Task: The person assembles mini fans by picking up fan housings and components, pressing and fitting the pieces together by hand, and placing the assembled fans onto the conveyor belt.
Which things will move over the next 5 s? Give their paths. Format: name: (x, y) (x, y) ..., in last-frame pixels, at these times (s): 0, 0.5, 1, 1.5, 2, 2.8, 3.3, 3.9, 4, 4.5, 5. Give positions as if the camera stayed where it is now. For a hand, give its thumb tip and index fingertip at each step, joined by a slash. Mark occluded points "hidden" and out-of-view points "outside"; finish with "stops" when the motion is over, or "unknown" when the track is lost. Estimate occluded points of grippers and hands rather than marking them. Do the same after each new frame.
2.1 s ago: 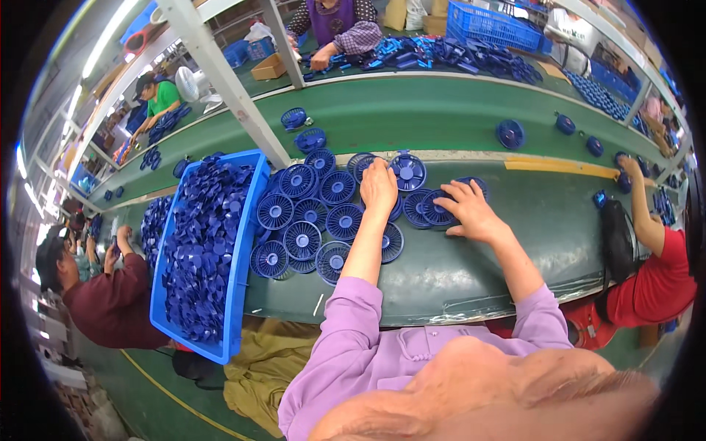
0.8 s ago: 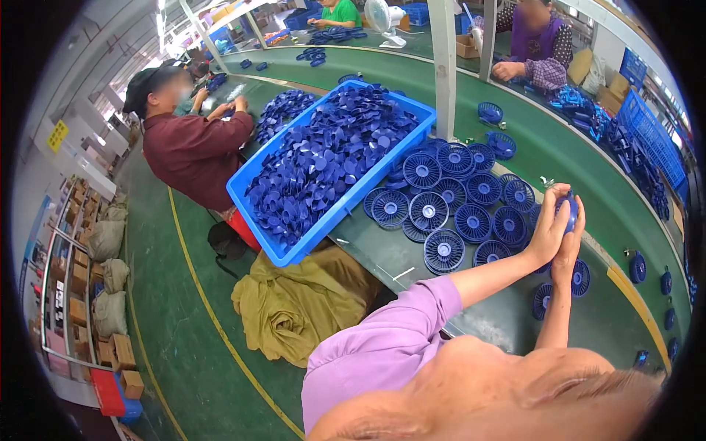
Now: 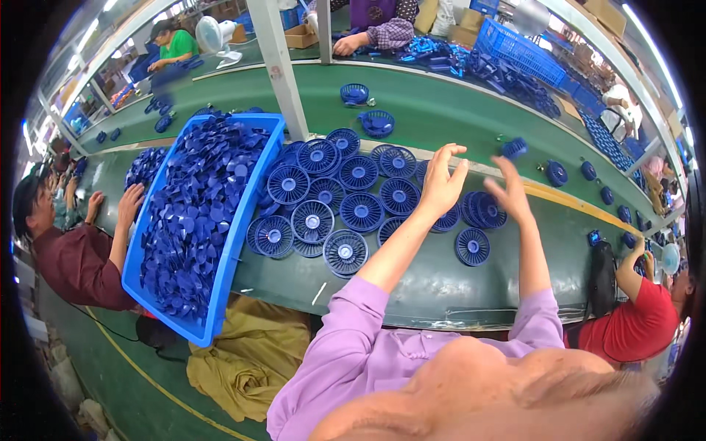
blue mini fan housing: (377, 122) (377, 122) (377, 122) (409, 125) (410, 128) (429, 156) (421, 162) (473, 144) (500, 152) (602, 172) (602, 172)
round blue fan grille: (490, 209) (493, 205) (491, 165) (425, 120) (425, 123) (456, 135) (445, 147) hidden hidden hidden hidden
round blue fan grille: hidden (485, 208) (485, 208) (485, 208) (485, 208) (485, 208) (485, 208) (485, 208) (485, 208) (487, 202) (463, 107)
left hand: (464, 164)/(460, 150) (468, 162)/(468, 151) (463, 148)/(463, 141) (444, 139)/(444, 135) (449, 142)/(448, 137) (455, 145)/(437, 126) (442, 140)/(434, 129) (444, 142)/(440, 135) (438, 142)/(438, 135) (438, 150)/(438, 150) (430, 160)/(431, 155)
right hand: (486, 184)/(496, 159) (484, 213)/(489, 184) (489, 148)/(484, 136) (430, 110)/(425, 106) (421, 130)/(425, 108) (470, 139)/(444, 133) (442, 151)/(444, 130) (488, 139)/(495, 132) (498, 150)/(514, 138) (481, 209)/(483, 182) (453, 103)/(455, 103)

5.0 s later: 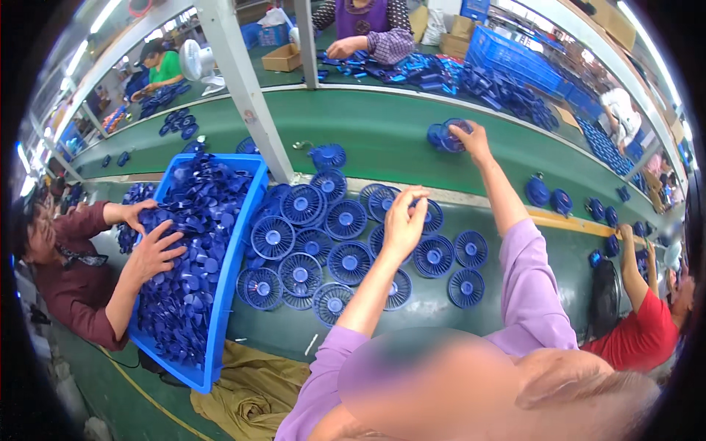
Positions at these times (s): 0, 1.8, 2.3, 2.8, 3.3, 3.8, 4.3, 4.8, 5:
blue mini fan housing: (439, 136) (450, 202) (447, 217) (451, 208) (561, 204) stops
blue mini fan housing: (328, 157) (328, 157) (328, 157) (328, 157) (404, 159) (407, 147) (415, 196) (433, 204) (455, 209)
round blue fan grille: (456, 135) (452, 200) (429, 212) (424, 204) hidden hidden hidden hidden hidden
round blue fan grille: hidden hidden hidden hidden (418, 215) (408, 207) (435, 194) (423, 202) (435, 205)
left hand: (421, 201)/(422, 194) (440, 209)/(428, 176) (400, 188)/(416, 184) (398, 193)/(401, 183) (421, 163)/(395, 138) (425, 152)/(400, 127) (393, 176)/(398, 165) (412, 187)/(411, 169) (434, 202)/(428, 172)
right hand: (445, 128)/(448, 127) (442, 207)/(445, 174) (414, 243)/(428, 186) (415, 213)/(416, 182) (429, 217)/(436, 186) (412, 225)/(418, 200) (440, 189)/(423, 190) (429, 194)/(422, 180) (450, 191)/(419, 181)

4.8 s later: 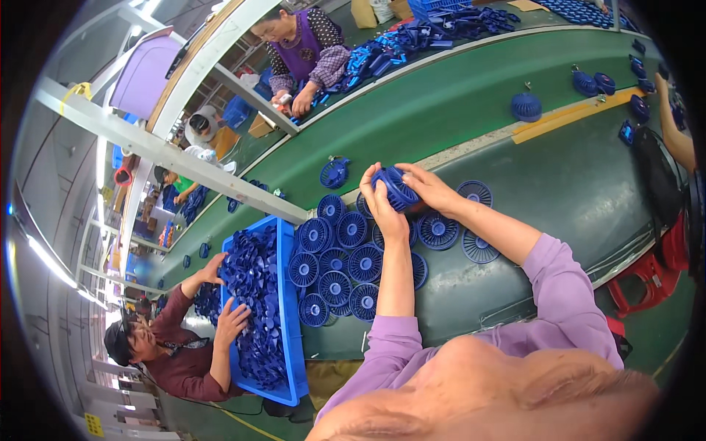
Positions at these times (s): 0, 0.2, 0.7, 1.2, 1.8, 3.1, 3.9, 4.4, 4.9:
blue mini fan housing: (389, 190) (395, 188) (393, 187) (391, 183) (465, 113) stops
blue mini fan housing: (334, 172) (334, 172) (334, 172) (334, 172) (363, 157) (386, 175) (391, 184) (391, 180) (468, 119)
round blue fan grille: (474, 196) (474, 196) (474, 196) (474, 196) (474, 196) (435, 157) (392, 183) (387, 182) hidden
left hand: (377, 182)/(372, 167) (398, 185)/(380, 163) (359, 183)/(381, 167) (372, 185)/(380, 174) (360, 165)/(348, 161) (363, 171)/(381, 156) (385, 176)/(391, 167) (388, 180)/(389, 167) (432, 171)/(419, 159)
right hand: (400, 178)/(395, 167) (405, 168)/(386, 172) (395, 205)/(386, 160) (393, 196)/(383, 166) (480, 116)/(484, 108) (434, 150)/(441, 141) (405, 186)/(400, 158) (406, 187)/(398, 161) (456, 125)/(466, 99)

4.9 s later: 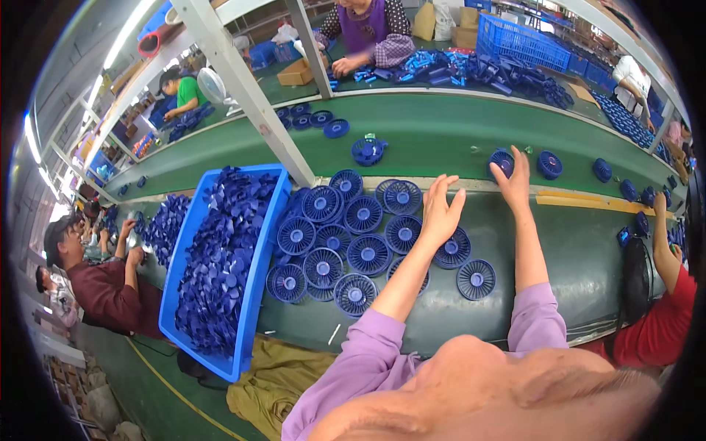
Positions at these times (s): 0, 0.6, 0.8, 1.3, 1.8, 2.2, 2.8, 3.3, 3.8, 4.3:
blue mini fan housing: (502, 164) (547, 176) stops
blue mini fan housing: (368, 150) (368, 150) (368, 150) (400, 150) (425, 151) (462, 177) (481, 195) (488, 186) (486, 187) (499, 192)
round blue fan grille: (402, 197) (433, 194) (443, 193) (463, 191) (460, 197) (470, 179) (457, 197) (463, 187) stops
left hand: (462, 195)/(453, 178) (431, 174)/(420, 160) (434, 169)/(422, 157) (398, 152)/(385, 138) (392, 153)/(389, 149) (422, 180)/(417, 170) (405, 179)/(422, 172) (423, 181)/(419, 164) (441, 191)/(427, 167) (424, 187)/(414, 169)
right hand: (492, 165)/(510, 147) (399, 217)/(392, 188) (414, 216)/(411, 185) (470, 179)/(473, 185) (445, 213)/(453, 180) (447, 195)/(457, 154) (431, 216)/(434, 169) (441, 199)/(435, 169) (439, 191)/(431, 169) (440, 192)/(423, 172)

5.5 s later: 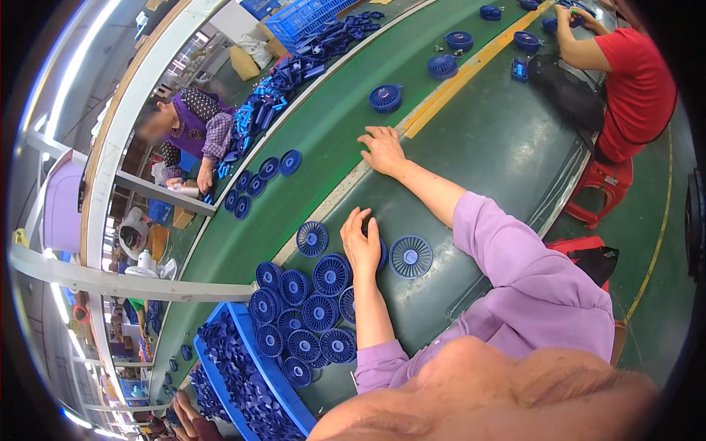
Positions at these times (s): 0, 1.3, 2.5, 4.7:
bunch of blue fan grilles: (258, 183) (258, 183) (255, 168) (292, 181)
left hand: (371, 220)/(366, 210) (371, 245)/(342, 223) (374, 262)/(358, 251) unknown
right hand: (363, 153)/(359, 139) (369, 145)/(364, 135) (265, 170)/(262, 161) (334, 155)/(323, 141)

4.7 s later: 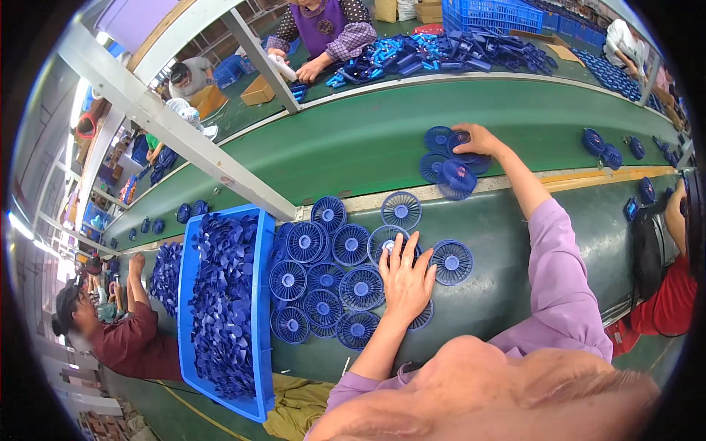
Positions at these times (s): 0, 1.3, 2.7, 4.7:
bunch of blue fan grilles: (455, 160) (417, 181) (460, 263) hidden
right hand: (453, 151)/(450, 131) (422, 187)/(413, 156) (467, 207)/(466, 187) unknown

